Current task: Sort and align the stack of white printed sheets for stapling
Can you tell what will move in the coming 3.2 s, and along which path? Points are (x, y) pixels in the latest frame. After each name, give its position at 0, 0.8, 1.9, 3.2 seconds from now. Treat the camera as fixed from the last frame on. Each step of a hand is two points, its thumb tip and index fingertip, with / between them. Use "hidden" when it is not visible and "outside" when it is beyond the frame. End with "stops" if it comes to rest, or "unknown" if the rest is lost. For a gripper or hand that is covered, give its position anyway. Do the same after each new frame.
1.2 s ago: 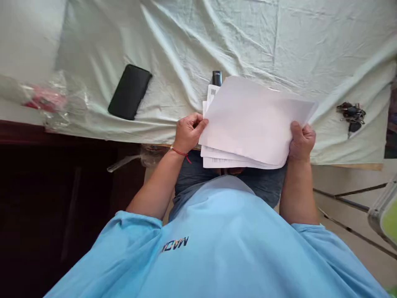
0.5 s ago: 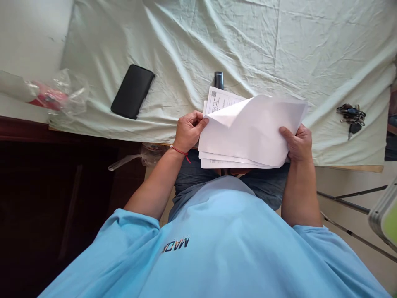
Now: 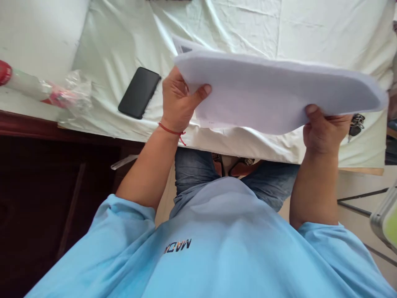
stack of white printed sheets: (267, 91) (263, 111) (249, 138) (255, 138)
right hand: (305, 109)/(317, 102) (283, 116)/(293, 105) (281, 128)/(281, 131) unknown

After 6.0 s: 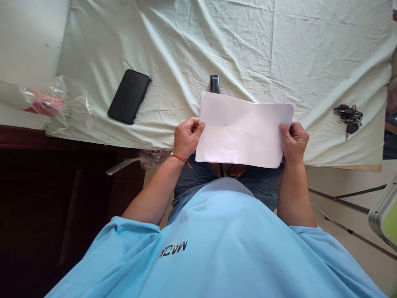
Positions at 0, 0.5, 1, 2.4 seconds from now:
stack of white printed sheets: (243, 131) (249, 126) (251, 122) (253, 112)
left hand: (207, 122)/(204, 127) (211, 128)/(203, 133) (213, 131)/(202, 136) (210, 128)/(201, 136)
right hand: (280, 124)/(282, 128) (289, 121)/(286, 125) (294, 121)/(288, 127) (302, 118)/(293, 132)

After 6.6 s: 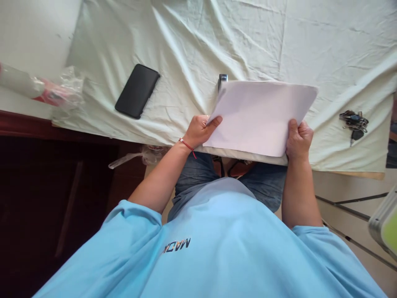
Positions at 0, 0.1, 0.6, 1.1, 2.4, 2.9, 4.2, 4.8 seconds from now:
stack of white printed sheets: (259, 118) (253, 115) (251, 129) (247, 141) (255, 142) (257, 142) (260, 138) (256, 138)
right hand: (291, 119)/(286, 119) (290, 120)/(284, 120) (288, 124)/(280, 130) (288, 130)/(285, 136) (301, 128)/(296, 135) (301, 129)/(298, 135) (307, 127)/(302, 136) (300, 128)/(297, 134)

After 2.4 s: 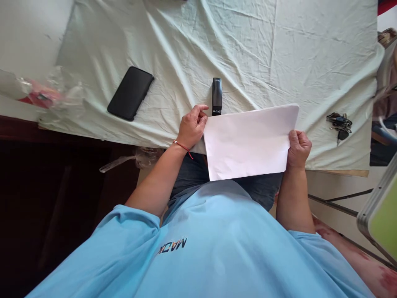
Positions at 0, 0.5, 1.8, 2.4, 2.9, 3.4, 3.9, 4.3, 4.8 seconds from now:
left hand: (206, 118)/(209, 109) (207, 119)/(213, 119) (213, 117)/(208, 120) (209, 117)/(206, 122) (209, 121)/(207, 123) (210, 116)/(213, 119) (211, 109)/(211, 108) (211, 110)/(219, 98) (210, 114)/(218, 101)
right hand: (292, 129)/(288, 136) (292, 130)/(290, 136) (298, 128)/(293, 137) (291, 129)/(289, 135) (280, 130)/(285, 133) (284, 126)/(284, 134) (286, 125)/(285, 131) (287, 124)/(286, 131) unknown

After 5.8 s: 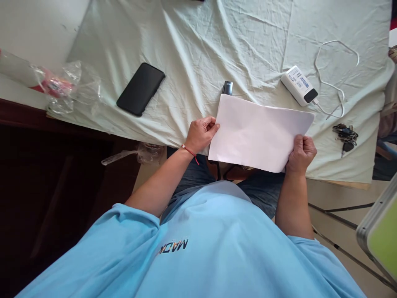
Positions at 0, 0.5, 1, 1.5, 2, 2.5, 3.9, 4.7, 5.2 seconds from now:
stack of white printed sheets: (258, 134) (261, 131) (264, 129) (265, 123) (262, 123) (263, 122) (263, 125) (264, 148) (260, 148)
left hand: (220, 125)/(218, 127) (223, 128)/(215, 132) (225, 128)/(216, 133) (222, 125)/(214, 132) (221, 125)/(216, 129) (220, 123)/(217, 126) (224, 123)/(208, 133) (216, 122)/(212, 131) (216, 125)/(214, 131)
right hand: (299, 133)/(296, 143) (303, 133)/(299, 143) (306, 133)/(303, 146) (308, 133)/(302, 147) (306, 134)/(301, 148) (306, 134)/(301, 150) (302, 133)/(299, 148) unknown

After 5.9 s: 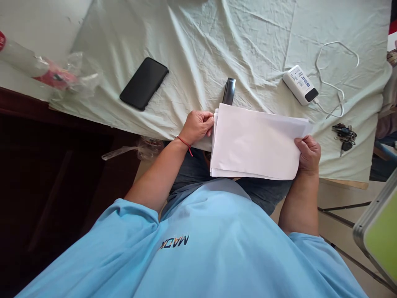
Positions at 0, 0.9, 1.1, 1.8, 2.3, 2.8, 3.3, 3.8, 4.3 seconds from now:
left hand: (215, 120)/(216, 127) (215, 117)/(214, 124) (215, 117)/(214, 124) (216, 114)/(212, 123) (217, 115)/(211, 123) (218, 114)/(211, 123) (220, 115)/(214, 124) (223, 119)/(218, 125) (221, 119)/(220, 119)

